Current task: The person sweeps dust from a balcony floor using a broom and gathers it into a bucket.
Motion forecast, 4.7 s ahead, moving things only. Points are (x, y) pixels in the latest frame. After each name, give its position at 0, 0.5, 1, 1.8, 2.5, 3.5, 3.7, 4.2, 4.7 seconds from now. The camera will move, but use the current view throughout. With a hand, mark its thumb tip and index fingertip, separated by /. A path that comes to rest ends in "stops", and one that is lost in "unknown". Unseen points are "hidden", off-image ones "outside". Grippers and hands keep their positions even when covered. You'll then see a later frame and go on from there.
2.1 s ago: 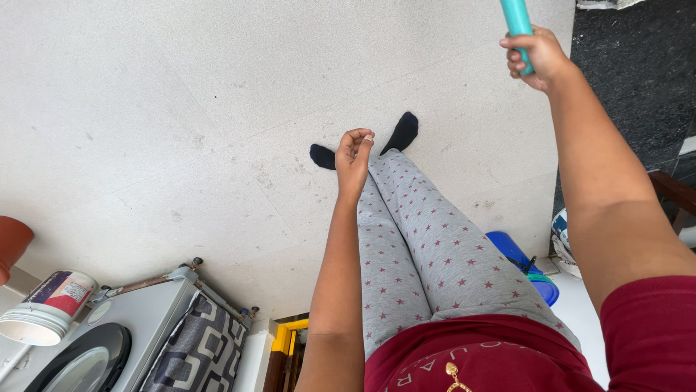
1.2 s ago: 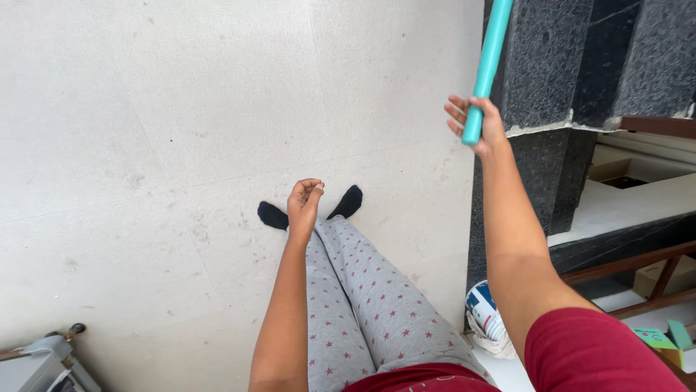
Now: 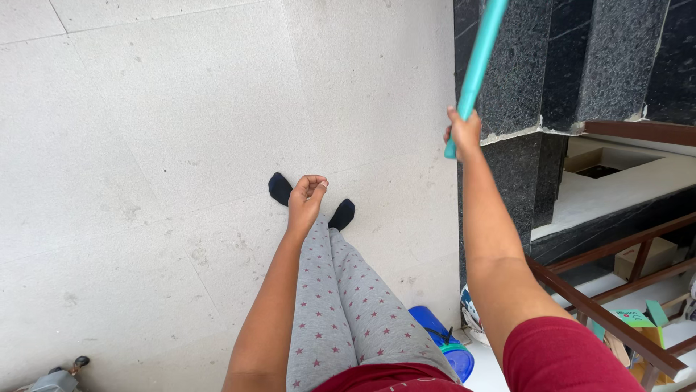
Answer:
grass broom with turquoise handle: (494, 15) (425, 40) (456, 43) (380, 50) (336, 67) (215, 139) (233, 200) (270, 80) (229, 88)
left hand: (324, 183)/(325, 181) (317, 177)/(319, 174) (327, 174)/(330, 171) (352, 203)/(353, 202) (354, 196)/(353, 196) (299, 194)/(294, 188) (297, 196)/(291, 191) (285, 197)/(283, 194) (290, 201)/(288, 198)
right hand: (451, 110)/(459, 111) (414, 73)/(408, 87) (446, 56)/(435, 67) (392, 131)/(389, 136) (348, 145)/(352, 143) (346, 220)/(348, 202) (326, 213)/(322, 198) (307, 132)/(316, 129) (315, 217)/(327, 211)

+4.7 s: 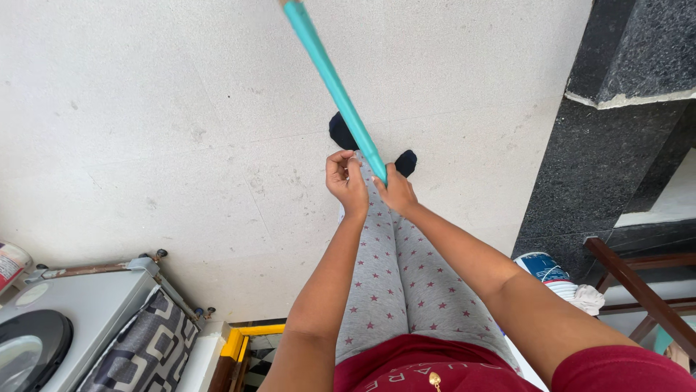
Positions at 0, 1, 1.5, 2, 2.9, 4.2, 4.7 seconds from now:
grass broom with turquoise handle: (297, 15) (437, 40) (431, 49) outside outside outside outside
left hand: (351, 159)/(350, 156) (377, 170)/(377, 168) (390, 176)/(391, 174) (433, 206)/(433, 200) (402, 207)/(399, 181) (231, 382)/(232, 364) outside/(192, 386)
right hand: (374, 175)/(387, 169) (457, 173)/(462, 179) (497, 160)/(508, 159) (629, 151)/(606, 157) (695, 295)/(675, 284) outside outside

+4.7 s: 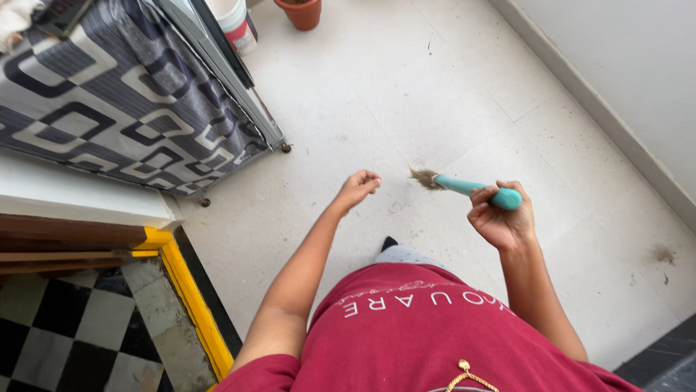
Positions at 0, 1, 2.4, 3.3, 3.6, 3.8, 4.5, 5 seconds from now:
grass broom with turquoise handle: (449, 183) (399, 179) (292, 294) (304, 288) (356, 274) (315, 342) (378, 262) (308, 342)
left hand: (382, 182)/(380, 181) (370, 174)/(374, 173) (278, 261)/(284, 263) (285, 208)/(287, 209) (285, 207)/(286, 209) (283, 212)/(284, 214) (286, 218)/(287, 220) (290, 215)/(292, 217)
right hand: (500, 185)/(482, 186) (426, 234)/(414, 225) (183, 291)/(195, 294) (267, 231)/(263, 230) (272, 240)/(270, 238) (239, 262)/(238, 264) (301, 237)/(301, 242) (265, 265)/(263, 266)

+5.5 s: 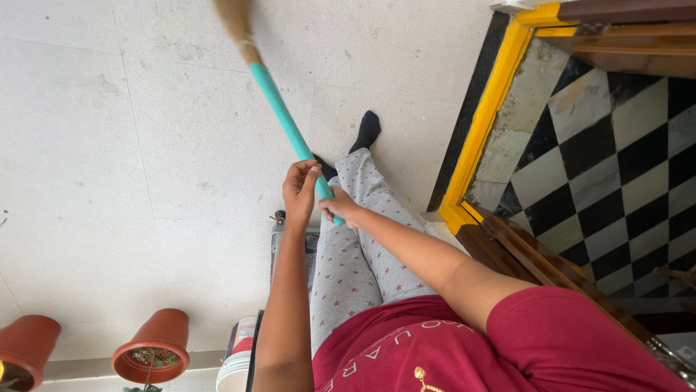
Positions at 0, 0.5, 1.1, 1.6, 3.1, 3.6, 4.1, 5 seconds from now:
grass broom with turquoise handle: (260, 73) (377, 83) (484, 216) (399, 134) (411, 158) (256, 61) (395, 137) (323, 89)
left hand: (315, 169)/(315, 164) (352, 152)/(352, 147) (422, 171)/(419, 163) (307, 179)/(308, 173) (324, 147)/(321, 145) (287, 145)/(287, 144) (247, 137)/(250, 136) (242, 128)/(247, 126)
right hand: (321, 208)/(326, 202) (422, 248)/(422, 234) (396, 296)/(396, 293) (327, 223)/(330, 223) (352, 197)/(355, 197) (284, 200)/(289, 192) (375, 139)/(381, 145) (309, 169)/(310, 174)

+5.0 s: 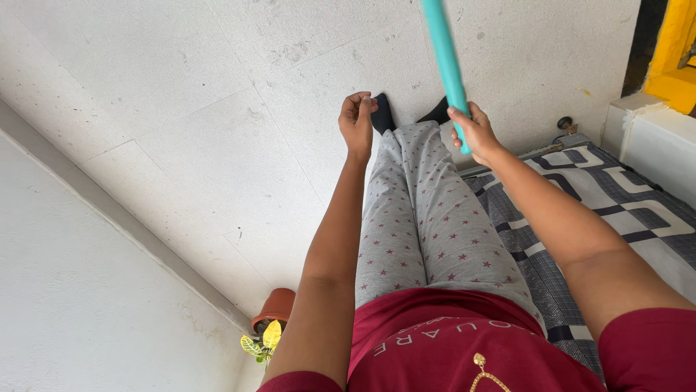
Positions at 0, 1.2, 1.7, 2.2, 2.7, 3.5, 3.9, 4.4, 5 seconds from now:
grass broom with turquoise handle: (434, 11) outside outside outside outside outside outside (335, 67) outside
left hand: (365, 99)/(369, 95) (270, 120)/(270, 114) (297, 29)/(299, 23) outside outside (340, 60)/(336, 57) (381, 111)/(378, 108) (405, 142)/(398, 146) (402, 148)/(392, 157)
right hand: (446, 111)/(448, 115) (506, 88)/(511, 72) outside outside outside (401, 44)/(400, 26) outside (444, 115)/(445, 114) (451, 63)/(455, 55)

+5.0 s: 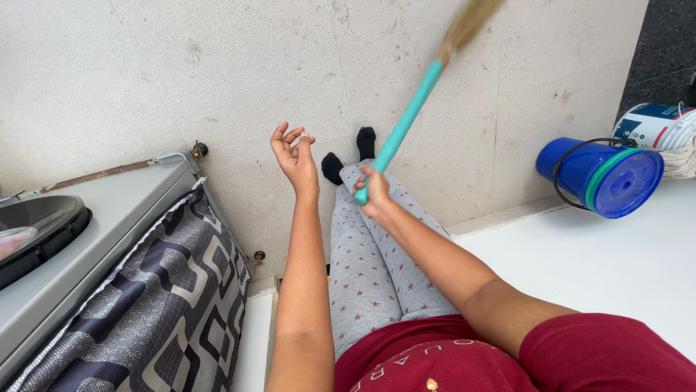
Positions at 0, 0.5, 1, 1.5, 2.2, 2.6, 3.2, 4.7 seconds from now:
grass broom with turquoise handle: (435, 70) (320, 17) outside (367, 221) (355, 238) (346, 177) (384, 271) (274, 171)
left hand: (303, 138)/(286, 126) (273, 138)/(268, 130) (328, 153)/(324, 147) (390, 173)/(385, 168) (393, 210)/(388, 204) (390, 250)/(386, 246) (394, 266)/(389, 261) (375, 220)/(372, 216)
right hand: (359, 170)/(363, 171) (312, 160)/(317, 159) (469, 166)/(483, 156) (448, 182)/(446, 170) (444, 194)/(445, 178) (450, 171)/(461, 155) (433, 219)/(424, 210) (359, 183)/(365, 169)

